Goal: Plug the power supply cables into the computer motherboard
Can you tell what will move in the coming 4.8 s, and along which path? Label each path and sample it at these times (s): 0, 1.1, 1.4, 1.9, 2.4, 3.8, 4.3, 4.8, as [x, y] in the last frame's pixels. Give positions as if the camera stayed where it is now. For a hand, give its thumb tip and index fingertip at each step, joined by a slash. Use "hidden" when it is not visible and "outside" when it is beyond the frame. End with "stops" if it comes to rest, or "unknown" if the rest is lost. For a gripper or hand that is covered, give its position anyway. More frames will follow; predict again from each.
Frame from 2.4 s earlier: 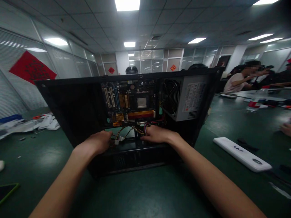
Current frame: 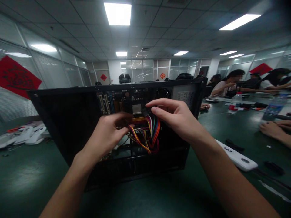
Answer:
multicolored power cable bundle with black connector: [148, 130] [142, 137] [144, 136] [138, 138] [138, 140] [137, 139] stops
left hand: [134, 127]/[136, 119] [131, 127]/[133, 120] [131, 125]/[134, 118] [132, 129]/[135, 126] [132, 133]/[134, 132] stops
right hand: [150, 110]/[144, 107] [142, 120]/[133, 116] [151, 122]/[131, 113] [144, 129]/[140, 129] [146, 133]/[143, 133] [144, 136]/[141, 134] [142, 132]/[139, 132] [141, 129]/[139, 129]

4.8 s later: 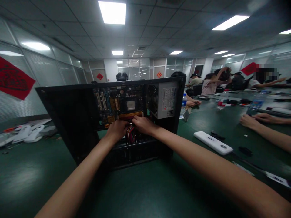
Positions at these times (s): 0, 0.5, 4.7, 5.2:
black open computer case: [119, 124] [119, 124] [74, 136] [116, 129]
left hand: [128, 126]/[130, 125] [129, 126]/[130, 126] [66, 169]/[71, 149] [117, 161]/[115, 153]

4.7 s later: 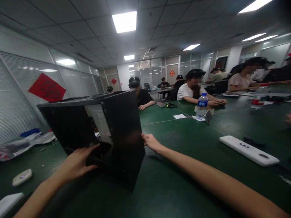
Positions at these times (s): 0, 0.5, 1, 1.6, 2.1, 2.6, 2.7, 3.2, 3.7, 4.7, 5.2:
black open computer case: [99, 136] [134, 131] [136, 130] [142, 126] stops
multicolored power cable bundle with black connector: hidden [148, 138] [148, 138] [147, 140] [141, 143] [139, 137] [138, 148] [139, 144] [139, 146] [164, 142] [154, 126]
left hand: [96, 163]/[98, 147] [137, 161]/[135, 153] [145, 159]/[142, 153] [132, 149]/[137, 139] [131, 144]/[134, 142] [131, 160]/[133, 148] [139, 159]/[142, 153] [147, 155]/[142, 153] [147, 156]/[147, 155] [162, 154]/[159, 148] [150, 123]/[147, 115]

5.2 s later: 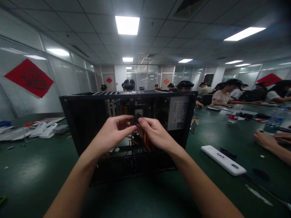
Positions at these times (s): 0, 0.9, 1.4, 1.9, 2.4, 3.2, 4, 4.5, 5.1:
multicolored power cable bundle with black connector: [143, 132] [147, 134] [143, 132] [141, 139] [140, 141] [139, 141] [139, 142] [138, 141] [138, 140]
left hand: [139, 128]/[137, 119] [137, 131]/[145, 124] [134, 127]/[136, 119] [135, 132]/[137, 129] [136, 135]/[138, 135] [133, 134]/[136, 134] stops
right hand: [138, 119]/[141, 132] [142, 118]/[141, 127] [147, 115]/[140, 125] [147, 131]/[143, 130] [149, 135]/[146, 135] [147, 137]/[145, 136] [147, 138]/[145, 137] [146, 137]/[144, 135] [143, 132]/[142, 131]

